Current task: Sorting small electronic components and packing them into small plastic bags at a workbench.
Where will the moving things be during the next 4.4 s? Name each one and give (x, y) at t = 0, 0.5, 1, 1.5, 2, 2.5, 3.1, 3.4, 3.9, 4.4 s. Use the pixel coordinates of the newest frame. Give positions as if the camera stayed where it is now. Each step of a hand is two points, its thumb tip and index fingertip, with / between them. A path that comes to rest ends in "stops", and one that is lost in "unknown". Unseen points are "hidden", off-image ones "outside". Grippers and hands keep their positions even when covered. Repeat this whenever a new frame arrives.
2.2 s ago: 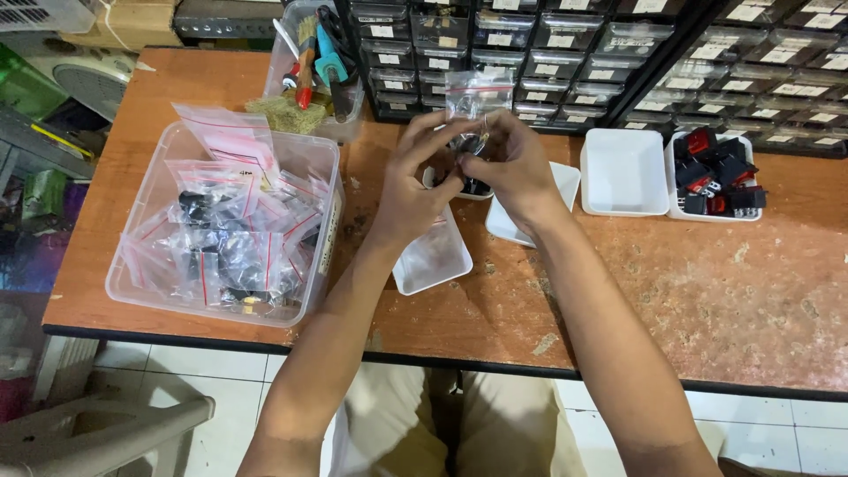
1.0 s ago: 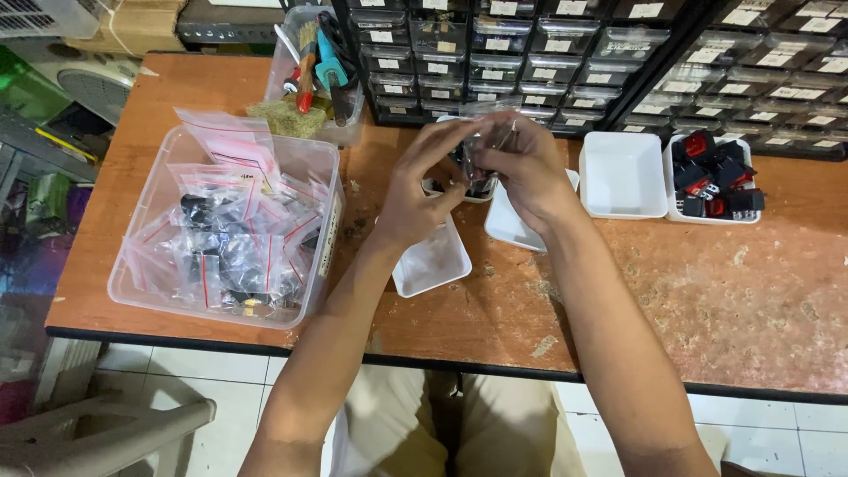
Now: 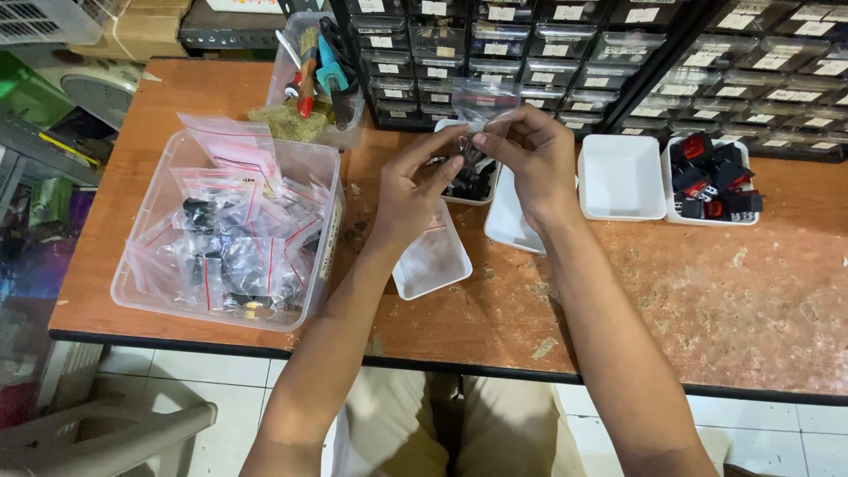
small zip bag filled with black components: (480, 122) (480, 124) (448, 91) (464, 116) (453, 107) (444, 93) (450, 98) (462, 117) (473, 117) (468, 140)
left hand: (460, 157)/(463, 122) (467, 168)/(476, 130) (437, 142)/(444, 114) (444, 147)/(449, 121) (448, 151)/(447, 110) (446, 151)/(437, 102) (442, 152)/(428, 102) (446, 160)/(438, 110) (456, 157)/(451, 143) (451, 156)/(457, 144)
right hand: (471, 135)/(483, 127) (484, 124)/(492, 119) (466, 152)/(473, 125) (451, 158)/(457, 138) (459, 157)/(468, 135) (480, 138)/(477, 136) (486, 140)/(484, 144) (466, 149)/(462, 135) (467, 141)/(469, 132) (470, 137)/(471, 129)

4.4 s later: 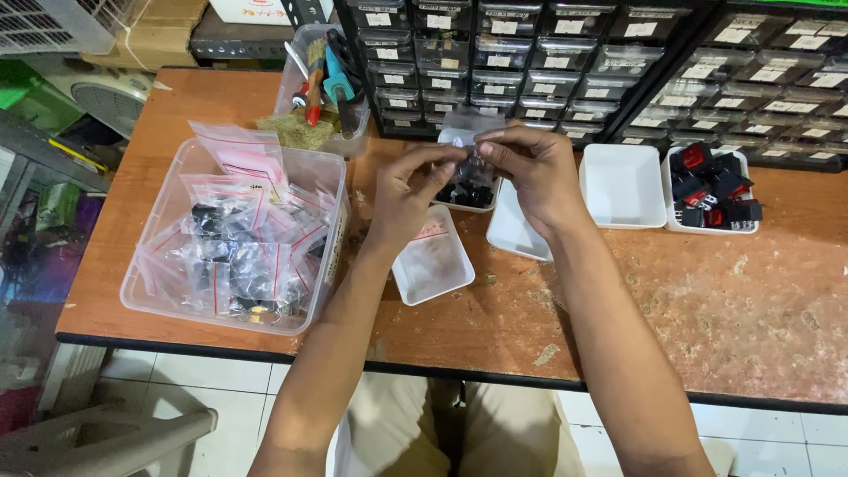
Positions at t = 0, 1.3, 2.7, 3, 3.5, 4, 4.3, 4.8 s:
small zip bag filled with black components: (472, 148) (461, 138) (474, 157) (481, 164) (480, 169) (477, 164) (472, 168) (464, 180)
left hand: (455, 164)/(461, 152) (457, 163)/(459, 134) (463, 175)/(474, 140) (469, 181)/(478, 144) (471, 182)/(478, 142) (468, 177)/(471, 129) (469, 181)/(471, 133) (454, 159)/(457, 149)
right hand: (474, 146)/(474, 137) (480, 162)/(474, 151) (477, 147)/(471, 149) (457, 178)/(458, 164) (458, 167)/(463, 152) (491, 127)/(486, 123) (469, 140)/(471, 131) (471, 144)/(467, 137)

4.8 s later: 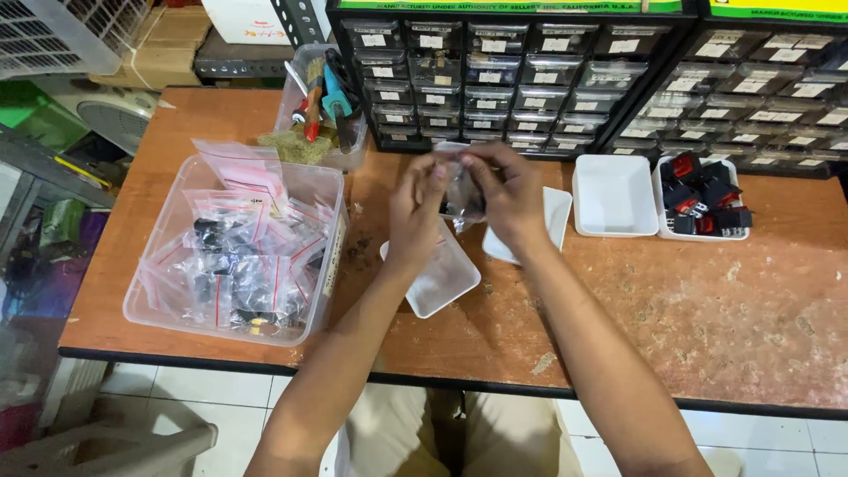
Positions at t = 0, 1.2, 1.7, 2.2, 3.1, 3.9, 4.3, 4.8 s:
small zip bag filled with black components: (458, 191) (453, 195) (455, 192) (455, 194) (457, 196) (459, 163) (451, 149) (460, 154)
left hand: (448, 171)/(452, 161) (428, 160)/(434, 160) (432, 161)/(441, 157) (433, 159)/(435, 148) (454, 169)/(457, 160) (450, 178)/(454, 143) (445, 187)/(439, 129) (447, 192)/(448, 134)
right hand: (464, 156)/(461, 149) (455, 159)/(450, 155) (464, 159)/(458, 161) (458, 160)/(453, 160) (466, 154)/(454, 152) (461, 171)/(454, 163) (466, 167)/(463, 157) (452, 188)/(452, 167)

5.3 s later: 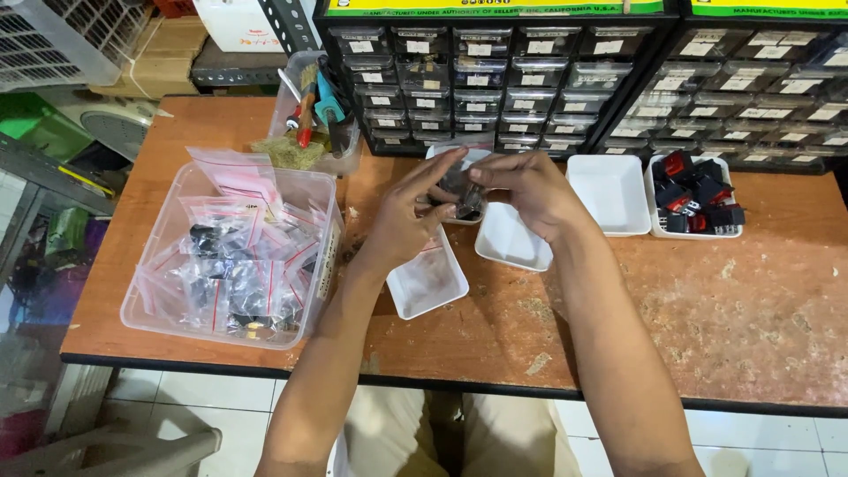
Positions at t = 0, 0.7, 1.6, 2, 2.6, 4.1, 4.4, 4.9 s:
small zip bag filled with black components: (461, 180) (467, 186) (467, 188) (468, 185) (468, 190) (455, 190) (410, 183) (217, 247)
left hand: (450, 206)/(457, 150) (454, 215)/(457, 153) (455, 217)/(460, 155) (453, 214)/(454, 151) (450, 214)/(451, 149) (463, 201)/(464, 181) (418, 204)/(412, 188) (231, 238)/(235, 231)
right hand: (466, 175)/(463, 170) (468, 155)/(467, 151) (477, 153)/(477, 151) (482, 151)/(479, 151) (467, 155)/(466, 155) (482, 145)/(483, 152) (531, 122)/(520, 127) (497, 138)/(491, 141)

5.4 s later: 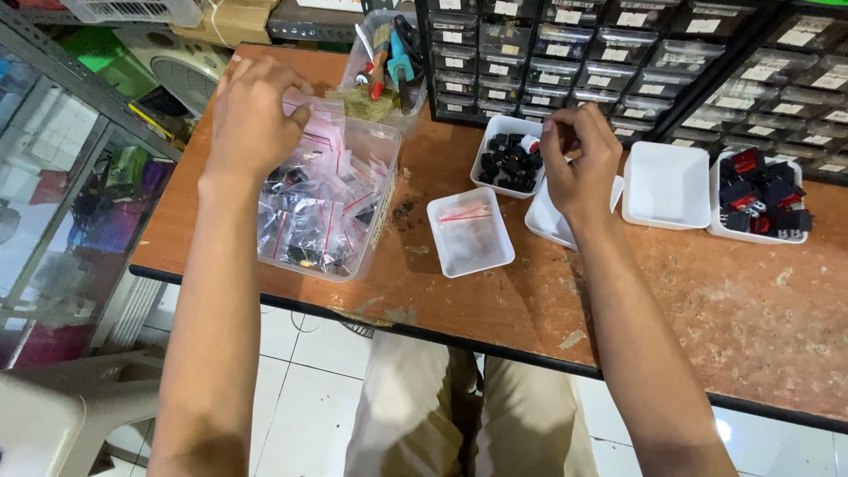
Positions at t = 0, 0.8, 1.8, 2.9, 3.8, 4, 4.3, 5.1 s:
small clear zip bag with red seal: (466, 227) (466, 206) (531, 106) (498, 133) (506, 144) stops
left hand: (310, 112)/(310, 93) (450, 191)/(446, 181) (544, 127)/(533, 126) (501, 137)/(490, 147) (510, 152)/(498, 165) (513, 163)/(497, 169) (507, 163)/(495, 174) (501, 151)/(511, 138)
right hand: (553, 120)/(547, 126) (472, 190)/(474, 183) (547, 115)/(549, 113) (506, 144)/(507, 138) (516, 163)/(511, 170) (516, 170)/(520, 180) (521, 173)/(525, 181) (527, 159)/(523, 156)

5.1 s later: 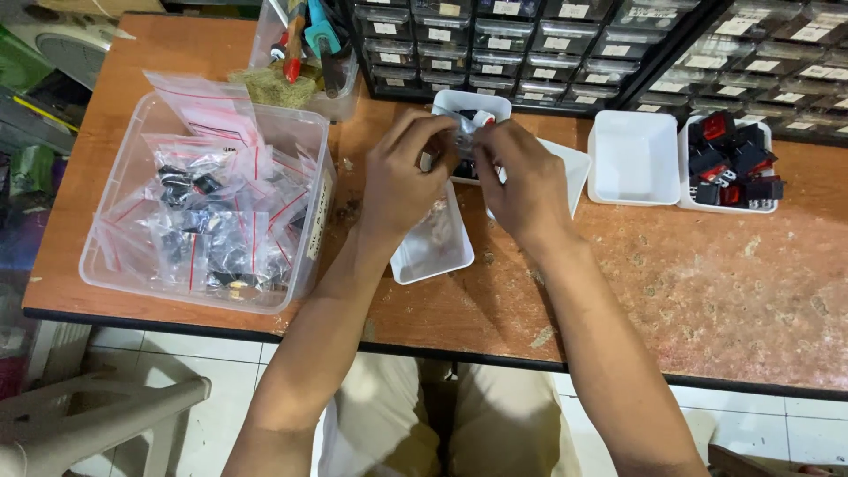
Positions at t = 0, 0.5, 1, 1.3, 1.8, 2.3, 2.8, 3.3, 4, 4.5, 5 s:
small clear zip bag with red seal: (461, 135) (440, 150) (449, 157) (453, 152) (476, 133) (467, 144) (455, 144) (464, 151) (444, 151) (450, 146) (446, 142)
left hand: (449, 138)/(459, 124) (450, 132)/(456, 129) (450, 134)/(468, 133) (444, 126)/(440, 130) (410, 105)/(411, 90) (452, 140)/(465, 108) (439, 120)/(447, 121) (450, 130)/(467, 131) (424, 109)/(438, 123) (478, 168)/(466, 97) (472, 155)/(454, 102)
right hand: (480, 145)/(475, 142) (471, 160)/(468, 155) (462, 186)/(459, 180) (478, 177)/(465, 178) (514, 148)/(495, 149) (493, 173)/(470, 170) (493, 180)/(463, 173) (493, 166)/(465, 151) (469, 188)/(449, 176) (481, 155)/(463, 152) (481, 152)/(469, 120)

